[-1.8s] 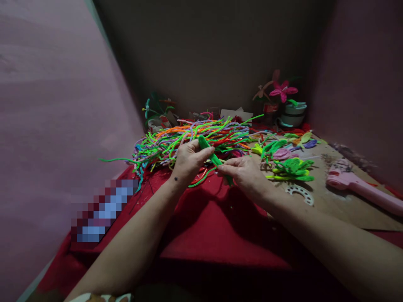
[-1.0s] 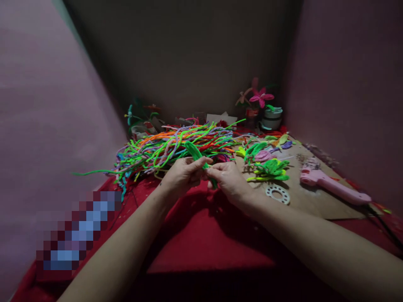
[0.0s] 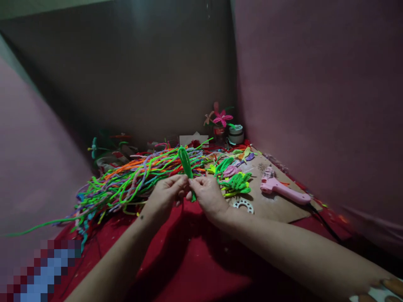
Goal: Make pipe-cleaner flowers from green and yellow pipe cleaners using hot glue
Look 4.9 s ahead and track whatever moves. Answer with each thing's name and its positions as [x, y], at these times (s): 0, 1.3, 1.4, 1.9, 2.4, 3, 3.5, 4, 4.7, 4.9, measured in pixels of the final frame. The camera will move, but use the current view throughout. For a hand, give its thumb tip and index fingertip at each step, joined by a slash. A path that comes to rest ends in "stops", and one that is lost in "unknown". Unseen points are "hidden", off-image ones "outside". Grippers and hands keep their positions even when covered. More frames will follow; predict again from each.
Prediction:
long green pipe-cleaner leaf: [186, 166] [222, 166] stops
pile of colorful pipe cleaners: [144, 174] [144, 174] [144, 174] [146, 175] [143, 177] [140, 178] [149, 177] [149, 177] [140, 172] [138, 166]
left hand: [186, 175]/[187, 185] [143, 172]/[146, 175] [142, 182]/[146, 183] [159, 182]/[166, 184] [159, 180]/[161, 181] [177, 184]/[179, 181] [156, 202]/[159, 204] [164, 215]/[162, 199] [146, 191]/[156, 177] [148, 180]/[157, 170]
right hand: [189, 179]/[187, 192] [164, 246]/[178, 257] [154, 255]/[168, 265] [147, 257]/[161, 266] [152, 254]/[166, 261] [143, 278]/[159, 276] [165, 291]/[175, 290] [170, 258]/[177, 262] [170, 189]/[166, 185] [167, 185]/[166, 180]

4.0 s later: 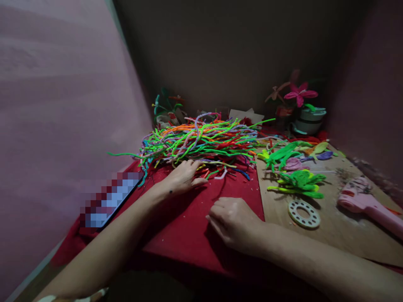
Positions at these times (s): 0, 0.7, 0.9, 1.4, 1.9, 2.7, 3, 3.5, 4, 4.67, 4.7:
pile of colorful pipe cleaners: [201, 141] [194, 133] [192, 128] [192, 128] [194, 131] [193, 139] stops
thin stem with pale yellow stamens: hidden hidden hidden hidden hidden [228, 152] [234, 154] [234, 157] [233, 163] [236, 159] [236, 159]
left hand: [205, 180]/[205, 165] [191, 153]/[202, 143] [195, 144]/[204, 137] [193, 152]/[197, 153] [190, 158]/[193, 160] [225, 159]/[229, 160] [227, 164]/[226, 174] [231, 168]/[229, 175] [233, 175]/[231, 180] stops
right hand: [210, 219]/[215, 225] [214, 158]/[209, 154] [212, 155]/[210, 149] [214, 142]/[215, 143] [219, 150]/[212, 147] [220, 154]/[217, 148] [223, 155]/[222, 158] [225, 159]/[229, 169] [225, 166]/[229, 175] [227, 162]/[227, 171] [227, 162]/[227, 171]

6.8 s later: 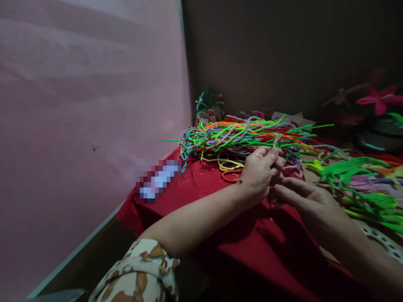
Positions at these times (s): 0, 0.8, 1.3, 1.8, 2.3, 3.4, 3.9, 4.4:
thin stem with pale yellow stamens: [275, 148] [285, 150] [286, 151] [282, 152] [279, 152] [272, 143] [292, 158] [295, 159]
left hand: [281, 149]/[281, 153] [298, 165]/[293, 163] [304, 173]/[299, 168] [301, 170]/[293, 170] [301, 169]/[292, 171] [279, 151]/[282, 151] [297, 167]/[293, 171] [299, 167]/[294, 173]
right hand: [275, 187]/[271, 186] [282, 180]/[279, 188] unknown

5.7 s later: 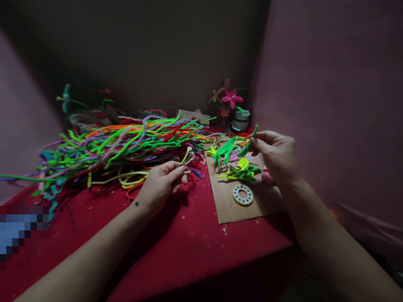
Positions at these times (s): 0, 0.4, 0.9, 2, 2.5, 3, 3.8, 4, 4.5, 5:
thin stem with pale yellow stamens: [185, 159] [185, 158] [179, 155] [183, 158] [176, 157] stops
green pipe-cleaner petal: [247, 145] [250, 147] [261, 141] [268, 148] hidden hidden hidden hidden [251, 156] [247, 154]
green pipe-cleaner petal: hidden hidden hidden hidden hidden [240, 174] [224, 185] [222, 185] [225, 207] [225, 207]
right hand: [249, 139]/[249, 139] [253, 140]/[253, 141] [258, 141]/[263, 142] [264, 148]/[267, 146] [253, 155]/[244, 153] [249, 161]/[243, 155] [240, 183]/[225, 175] [240, 186]/[222, 170] [242, 158]/[238, 156] [253, 147]/[249, 144]

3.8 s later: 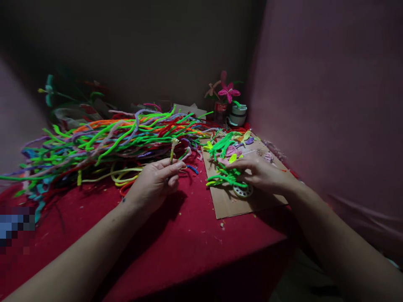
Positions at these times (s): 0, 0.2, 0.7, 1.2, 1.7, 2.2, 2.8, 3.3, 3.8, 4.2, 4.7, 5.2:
thin stem with pale yellow stamens: [173, 154] [172, 153] [172, 153] [172, 153] [172, 153] [173, 152] [175, 150] [188, 165] [182, 161] [178, 154] [182, 156] [174, 153]
green pipe-cleaner petal: hidden hidden [248, 150] [244, 149] [239, 150] [241, 141] [237, 146] [210, 166] [206, 166] [200, 158] [199, 157] [191, 149]
green pipe-cleaner petal: [222, 180] [220, 180] [223, 203] stops
pink hot glue gun: [267, 171] [267, 171] [267, 171] [267, 171] [267, 171] [267, 171] [267, 171] [267, 171] [267, 171] [270, 168] [276, 169] [294, 154]
left hand: [185, 165]/[183, 169] [185, 165]/[183, 169] [185, 165]/[181, 170] [186, 164]/[183, 170] [186, 165]/[182, 170] [183, 163]/[185, 166] [183, 161]/[186, 163] [198, 180]/[199, 183] [197, 178]/[193, 184] [193, 174]/[189, 169] [194, 176]/[189, 177] [190, 169]/[186, 171]
right hand: [238, 177]/[222, 170] [237, 181]/[220, 165] [240, 153]/[235, 150] [251, 140]/[247, 138] [245, 145]/[246, 139] [244, 146]/[239, 140] [241, 149]/[235, 148] [211, 174]/[206, 176] [229, 168]/[224, 158] [271, 175]/[269, 157] [278, 174]/[280, 156] [296, 166]/[286, 165]

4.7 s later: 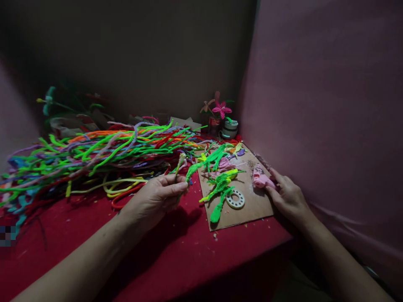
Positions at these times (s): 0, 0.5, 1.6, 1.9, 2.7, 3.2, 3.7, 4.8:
thin stem with pale yellow stamens: [178, 168] [171, 165] [145, 159] [146, 159] [147, 160] [148, 156] [162, 161] [181, 171]
green pipe-cleaner petal: [194, 169] [187, 162] [160, 151] [161, 152] [162, 153] [162, 149] [177, 155] [198, 162]
pink hot glue gun: [264, 180] [276, 166] [196, 176] [194, 177] [196, 178] [243, 179] [264, 188] [260, 200]
left hand: [189, 186]/[184, 187] [186, 180]/[181, 181] [165, 166]/[162, 168] [166, 167]/[163, 170] [166, 167]/[164, 170] [166, 167]/[163, 167] [177, 174]/[174, 176] [181, 176]/[188, 180]
right hand: [267, 185]/[267, 168] [278, 177]/[270, 177] [197, 190]/[189, 174] [196, 191]/[188, 174] [199, 193]/[193, 179] [246, 190]/[244, 177] [266, 190]/[266, 182] [198, 161]/[202, 168]

